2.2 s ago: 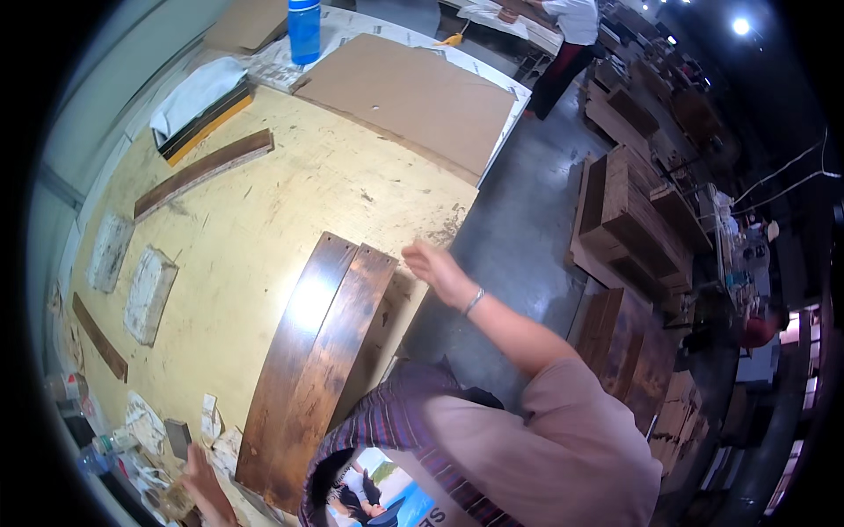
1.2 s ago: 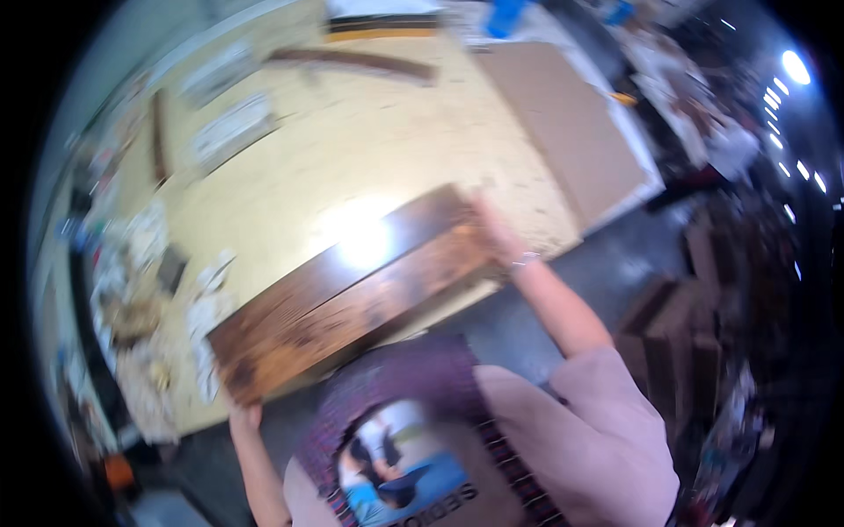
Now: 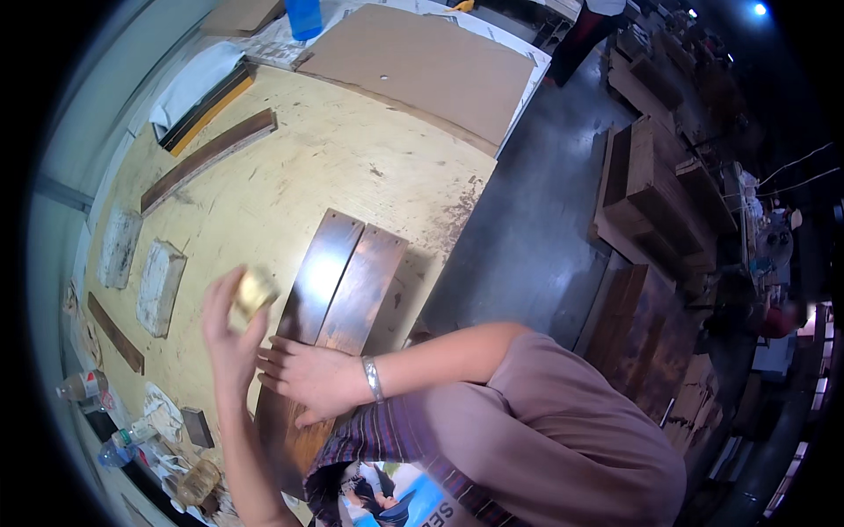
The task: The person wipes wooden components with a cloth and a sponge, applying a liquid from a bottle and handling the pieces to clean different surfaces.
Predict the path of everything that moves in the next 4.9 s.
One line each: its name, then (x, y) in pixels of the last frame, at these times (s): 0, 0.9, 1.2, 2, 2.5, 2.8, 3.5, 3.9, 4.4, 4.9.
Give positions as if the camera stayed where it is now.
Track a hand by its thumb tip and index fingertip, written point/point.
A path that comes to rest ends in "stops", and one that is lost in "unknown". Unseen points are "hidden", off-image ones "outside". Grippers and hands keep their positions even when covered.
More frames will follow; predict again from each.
yellow sponge: (253, 292) (313, 191) (319, 190) (212, 474) (261, 489) (272, 506) (254, 511) stops
stained white wiping cloth: (246, 445) (246, 445) (246, 445) (246, 445) (246, 445) (246, 445) (246, 445) (243, 442) (270, 518) (270, 505)
left hand: (257, 309)/(243, 270) (307, 217)/(303, 179) (315, 218)/(315, 177) (226, 480)/(200, 472) (278, 498)/(248, 486) (293, 512)/(264, 499) (261, 511)/(248, 514) (259, 457)/(246, 457) (246, 515)/(257, 512) outside/(287, 525)
right hand: (300, 423)/(265, 373) (300, 428)/(262, 375) (302, 425)/(266, 376) (309, 410)/(266, 368) (310, 404)/(266, 366) (310, 404)/(267, 366) (310, 399)/(265, 364) (319, 388)/(269, 360) (255, 495)/(231, 492) (210, 434)/(200, 433)

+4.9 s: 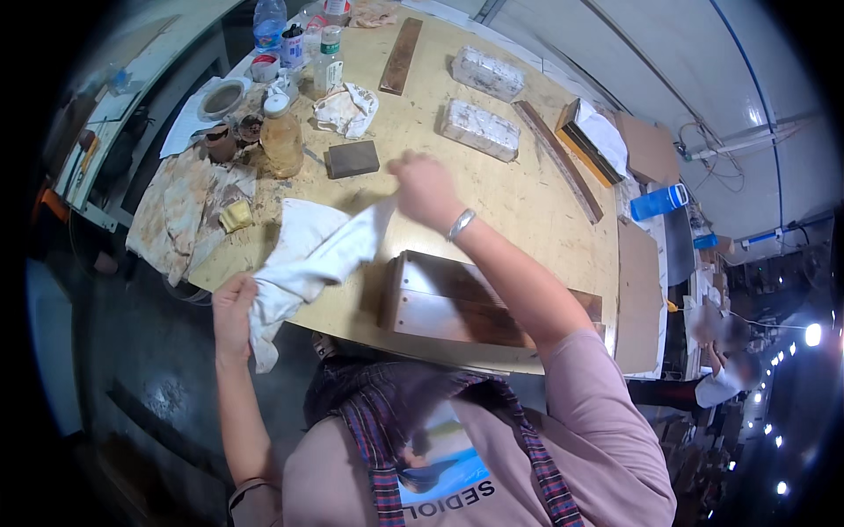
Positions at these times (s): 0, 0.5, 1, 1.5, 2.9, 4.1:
stained white wiping cloth: (306, 261) (302, 265) (301, 265) (321, 234) (308, 268) (284, 291)
plastic bottle of amber liquid: (280, 137) (280, 137) (280, 137) (280, 137) (337, 209) (294, 125)
left hand: (253, 277)/(263, 281) (259, 265)/(259, 257) (270, 285)/(265, 275) (306, 283)/(287, 219) (274, 245)/(283, 228) (243, 273)/(260, 263)
right hand: (398, 192)/(391, 175) (329, 230)/(336, 225) (325, 274)/(321, 253) (322, 243)/(309, 245) (340, 221)/(321, 203) (278, 152)/(297, 115)

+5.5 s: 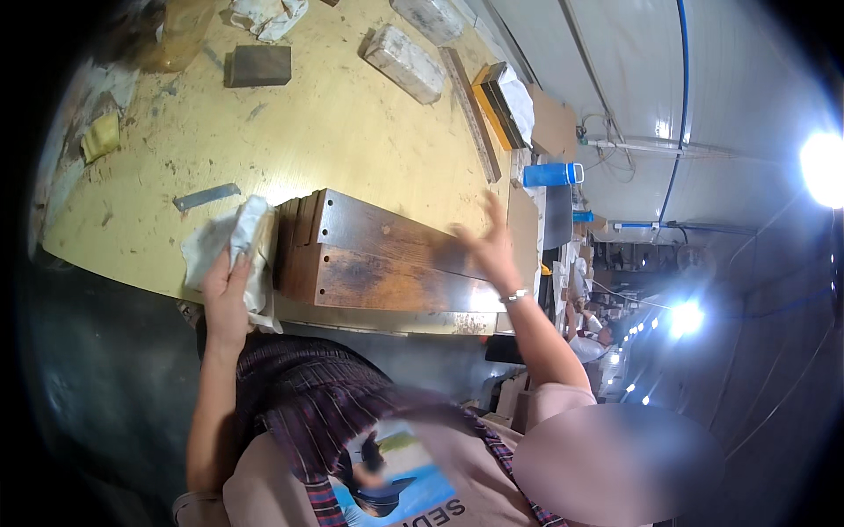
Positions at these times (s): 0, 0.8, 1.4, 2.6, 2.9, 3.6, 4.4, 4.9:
stained white wiping cloth: (240, 253) (252, 245) (262, 243) (215, 238) (244, 302) (259, 302) (251, 300) (261, 301)
left hand: (244, 257)/(247, 231) (263, 240)/(275, 227) (279, 271)/(287, 246) (193, 230)/(207, 212) (268, 326)/(272, 294) (299, 317)/(312, 279) (265, 318)/(277, 290) (315, 313)/(303, 278)
right hand: (448, 231)/(475, 200) (492, 268)/(483, 268) (492, 270)/(484, 270) (390, 281)/(415, 197) (370, 284)/(388, 204) (370, 284)/(388, 202) (374, 285)/(391, 202) (373, 276)/(391, 197)

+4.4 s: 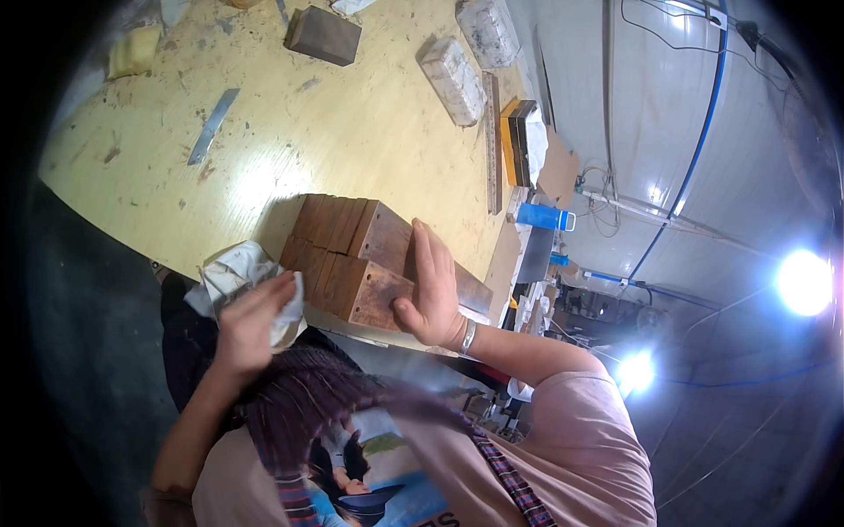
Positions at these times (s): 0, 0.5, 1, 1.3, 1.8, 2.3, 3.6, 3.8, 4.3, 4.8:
yellow sponge: (133, 51) (133, 51) (133, 51) (133, 51) (133, 51) (133, 51) (306, 340) (316, 344) (250, 306) (134, 46)
stained white wiping cloth: (248, 283) (264, 286) (255, 279) (252, 278) (269, 321) (355, 137) (323, 128) stops
left hand: (268, 311)/(289, 286) (332, 321)/(333, 287) (325, 298)/(317, 280) (334, 295)/(324, 279) (263, 318)/(266, 297) (367, 133)/(382, 89) (301, 354)/(295, 326) (306, 353)/(306, 327) (251, 327)/(233, 293) (234, 91)/(252, 38)
right hand: (392, 303)/(425, 225) (392, 293)/(426, 220) (394, 285)/(427, 217) (395, 278)/(427, 214) (393, 281)/(425, 218) (388, 289)/(422, 224) (390, 295)/(424, 222) unknown

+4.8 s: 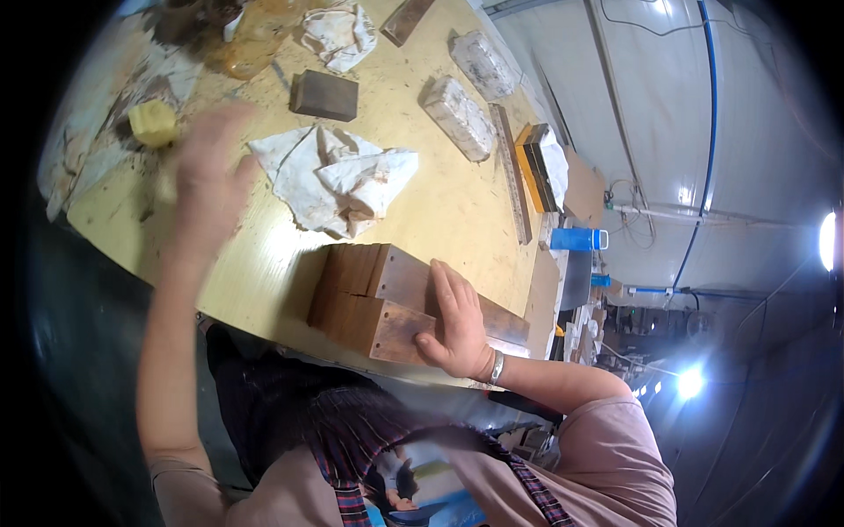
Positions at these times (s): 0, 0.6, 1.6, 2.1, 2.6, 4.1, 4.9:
stack of stained wooden slats: (409, 336) (409, 336) (409, 336) (409, 336) (409, 336) (453, 354) (429, 356)
stack of stained wooden slats: (418, 286) (418, 286) (418, 286) (418, 286) (418, 286) (459, 313) (435, 311)
stained white wiping cloth: (336, 180) (353, 285) (313, 279) (283, 259) (284, 190) stops
left hand: (248, 157)/(254, 110) (335, 342)/(354, 297) (296, 328)/(319, 291) (262, 291)/(271, 247) (333, 327)/(333, 278) (345, 299)/(334, 274) (271, 244)/(281, 251)
right hand: (414, 337)/(441, 264) (405, 339)/(436, 265) (417, 341)/(444, 266) (414, 343)/(440, 267) (408, 337)/(439, 265) (509, 329)/(494, 325) (500, 334)/(478, 329)

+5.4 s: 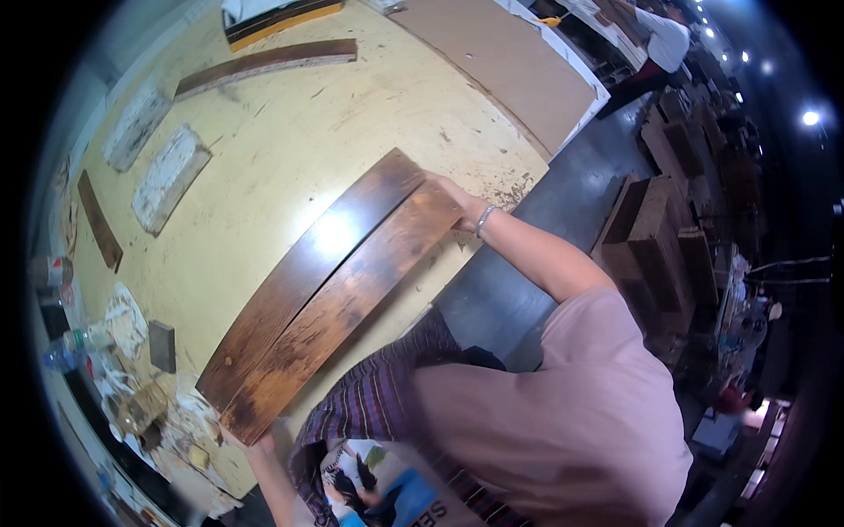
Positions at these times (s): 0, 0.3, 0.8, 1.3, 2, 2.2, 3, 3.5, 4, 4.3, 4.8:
stack of stained wooden slats: (343, 306) (315, 289) (311, 301) (307, 306) (317, 315) (330, 324) (338, 335) (336, 336) (324, 327) (311, 315) (305, 306)
stack of stained wooden slats: (306, 263) (277, 248) (270, 262) stops
left hand: (217, 404)/(224, 383) (196, 388)/(208, 369) (204, 425)/(212, 405) (213, 414)/(217, 398) (199, 406)/(218, 402) (202, 411)/(222, 409) (205, 406)/(227, 411) (208, 406)/(228, 412) (208, 420)/(228, 415) (213, 425)/(224, 413) (212, 415)/(218, 400)
right hand: (418, 171)/(401, 186) (389, 158)/(370, 177) (421, 165)/(397, 182) (405, 183)/(389, 195) (407, 171)/(415, 198) (408, 189)/(420, 210) (411, 211)/(426, 229) (414, 209)/(427, 223) (400, 198)/(412, 219) (396, 183)/(399, 197) (384, 179)/(384, 193)

